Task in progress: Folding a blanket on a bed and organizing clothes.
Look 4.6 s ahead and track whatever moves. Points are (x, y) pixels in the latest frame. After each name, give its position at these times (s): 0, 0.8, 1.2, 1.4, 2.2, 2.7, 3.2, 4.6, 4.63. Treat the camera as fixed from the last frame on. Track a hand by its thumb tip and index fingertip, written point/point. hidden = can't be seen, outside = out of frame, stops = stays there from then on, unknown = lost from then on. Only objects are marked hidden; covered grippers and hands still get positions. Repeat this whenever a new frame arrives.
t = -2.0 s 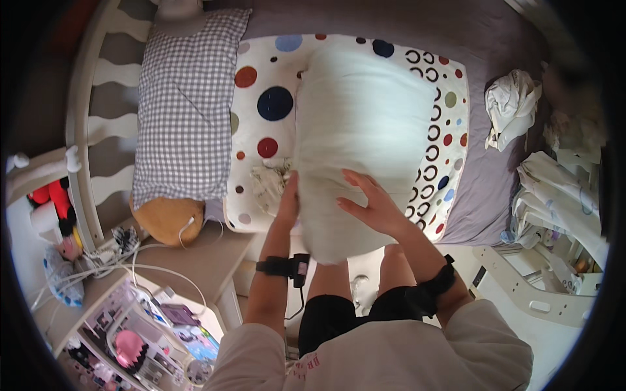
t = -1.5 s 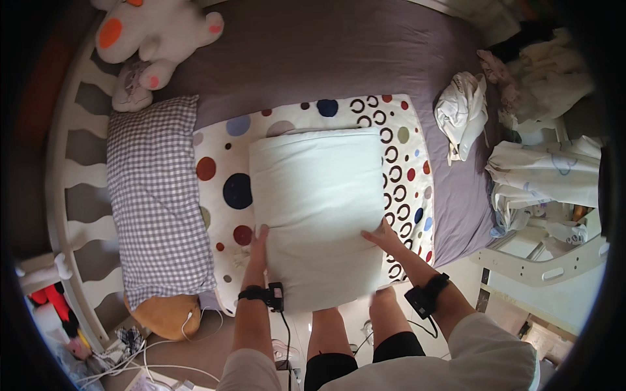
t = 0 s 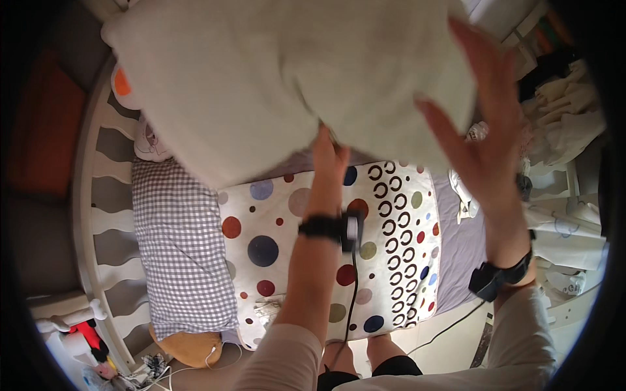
folded pale green blanket: (289, 83) (291, 69) stops
white backpack: (467, 186) (467, 186) (467, 186) (467, 186) (493, 176) (467, 258) (479, 282) (500, 303) (500, 307)
left hand: (322, 120)/(326, 113) (322, 252)/(324, 251) (351, 268)/(353, 267) (391, 266)/(390, 264) (434, 256)/(431, 257) (452, 292)/(440, 283) (479, 331)/(482, 320) (491, 317)/(492, 306) (490, 321)/(490, 310)
right hand: (434, 104)/(449, 35) (382, 260)/(386, 235) (431, 238)/(428, 235) (441, 232)/(438, 230) (472, 208)/(469, 208) (439, 357)/(438, 354) (465, 317)/(458, 311) (487, 316)/(493, 302) (486, 321)/(492, 307)

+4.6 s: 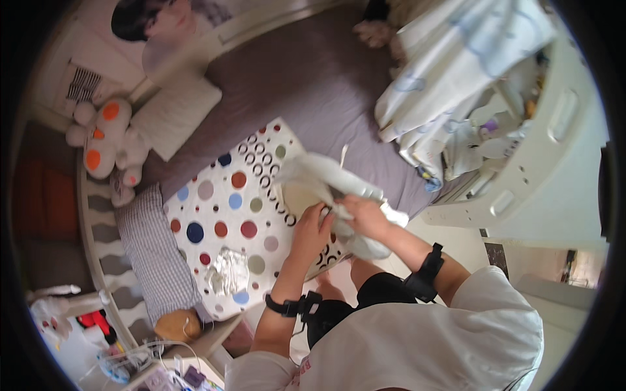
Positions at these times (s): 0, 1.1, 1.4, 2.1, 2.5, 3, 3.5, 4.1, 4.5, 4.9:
white backpack: (335, 197) (383, 293) (419, 292) (427, 294) (408, 310) (390, 249) (455, 138) (463, 114) (473, 123) (486, 136)
left hand: (331, 216)/(324, 204) (409, 259)/(404, 251) (357, 214)/(348, 219) (400, 273)/(396, 267) (356, 254)/(350, 241) (402, 265)/(380, 223) (436, 125)/(427, 117) (477, 130)/(476, 121) (470, 147)/(470, 138) (429, 132)/(407, 113)
right hand: (344, 220)/(337, 203) (403, 276)/(419, 241) (426, 266)/(429, 249) (404, 277)/(405, 257) (399, 271)/(397, 260) (413, 202)/(411, 193) (460, 185)/(467, 165) (463, 211)/(460, 200) (462, 225)/(458, 211) (460, 162)/(466, 146)

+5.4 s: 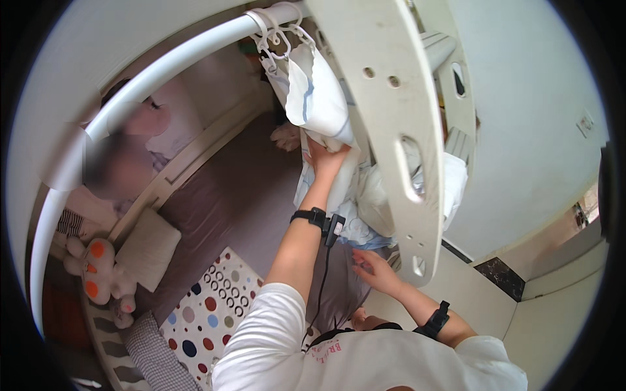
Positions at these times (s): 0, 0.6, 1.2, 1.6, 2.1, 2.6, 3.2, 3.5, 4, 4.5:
white curtain with blue print: (323, 122) (294, 156) (300, 229) (382, 232) (397, 157) (383, 157) (408, 160) stops
white T-shirt with purple collar: (451, 188) (451, 188) (451, 188) (451, 188) (451, 188) (451, 188) (454, 179) (506, 167) (474, 350) (352, 339)
left hand: (350, 151)/(308, 136) (277, 192)/(284, 183) (331, 294)/(329, 274) (426, 310)/(430, 283) (375, 209)/(375, 201) (367, 200)/(361, 195) (365, 227)/(357, 228) (371, 250)/(368, 243) (416, 319)/(405, 272) (314, 325)/(305, 324)
right hand: (354, 267)/(354, 247) (311, 238)/(323, 203) (324, 269)/(333, 241) (452, 287)/(453, 270) (433, 169)/(425, 159) (402, 180)/(405, 157) (465, 173)/(470, 164) (531, 171)/(536, 155) (529, 302)/(526, 281) (395, 314)/(391, 295)

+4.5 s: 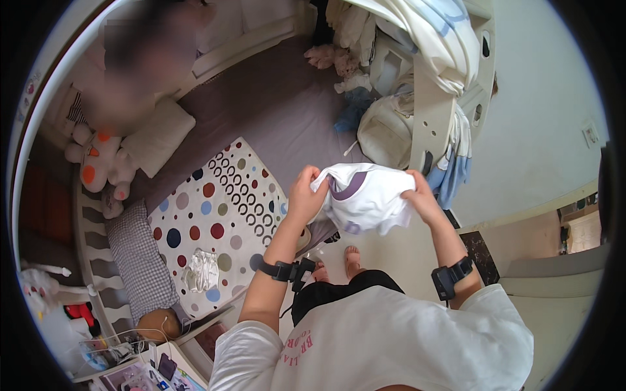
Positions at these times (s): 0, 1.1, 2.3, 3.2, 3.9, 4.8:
white T-shirt with purple collar: (364, 197) (286, 198) (311, 199) (324, 194) (282, 157) (294, 101)
left hand: (328, 181)/(320, 178) (300, 164)/(293, 158) (290, 175)/(284, 169) (325, 157)/(307, 128) (232, 129)/(223, 130) (283, 76)/(283, 72)
right hand: (404, 191)/(403, 172) (310, 198)/(310, 192) (341, 145)/(345, 137) (327, 150)/(311, 144) (329, 120)/(327, 112) (331, 92)/(332, 95)

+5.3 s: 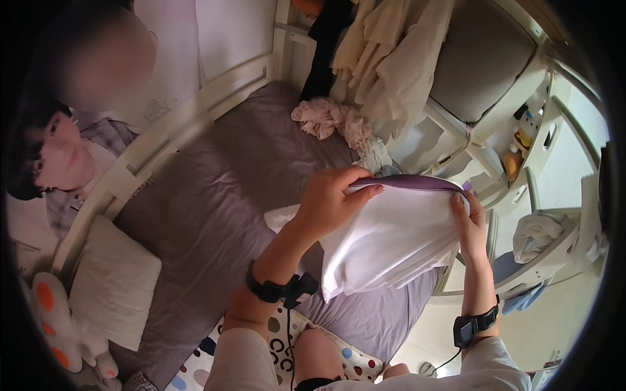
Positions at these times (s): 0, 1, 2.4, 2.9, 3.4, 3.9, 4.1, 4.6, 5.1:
white T-shirt with purple collar: (386, 235) (331, 113) outside (418, 6) (411, 20) (388, 50) (379, 50) stops
left hand: (374, 191)/(368, 182) (316, 106)/(304, 68) outside outside outside (376, 43)/(378, 46) (341, 91)/(339, 94) (336, 117)/(337, 118) (329, 112)/(334, 114)
right hand: (456, 198)/(447, 197) (407, 84)/(399, 84) outside outside (427, 3)/outside (378, 70)/(379, 65) (364, 93)/(369, 86) (339, 110)/(346, 104) (329, 112)/(329, 120)

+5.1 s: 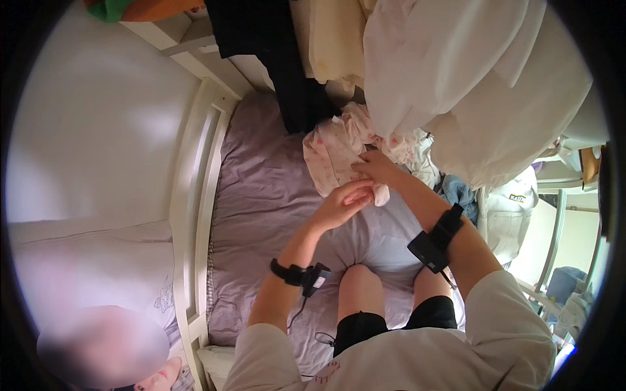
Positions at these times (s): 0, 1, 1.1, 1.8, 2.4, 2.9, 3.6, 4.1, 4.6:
pink patterned garment: (339, 154) (379, 51) (384, 35) outside (299, 46) (299, 46) (299, 46) (299, 46) hidden

